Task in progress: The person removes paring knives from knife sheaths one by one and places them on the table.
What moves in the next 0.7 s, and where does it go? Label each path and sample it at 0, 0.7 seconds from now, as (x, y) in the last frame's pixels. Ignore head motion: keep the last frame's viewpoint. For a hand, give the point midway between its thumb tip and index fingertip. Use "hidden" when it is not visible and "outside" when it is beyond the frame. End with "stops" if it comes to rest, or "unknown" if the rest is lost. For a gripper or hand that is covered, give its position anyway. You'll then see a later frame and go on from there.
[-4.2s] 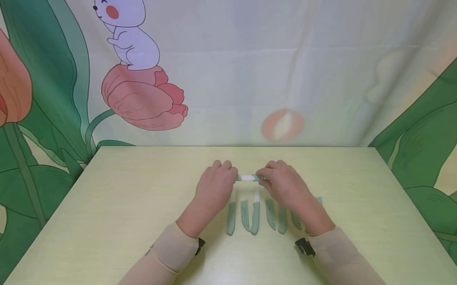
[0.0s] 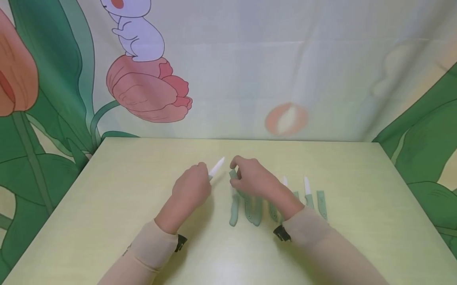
green knife sheath: (233, 177) (221, 199)
right hand: (227, 171) (215, 185)

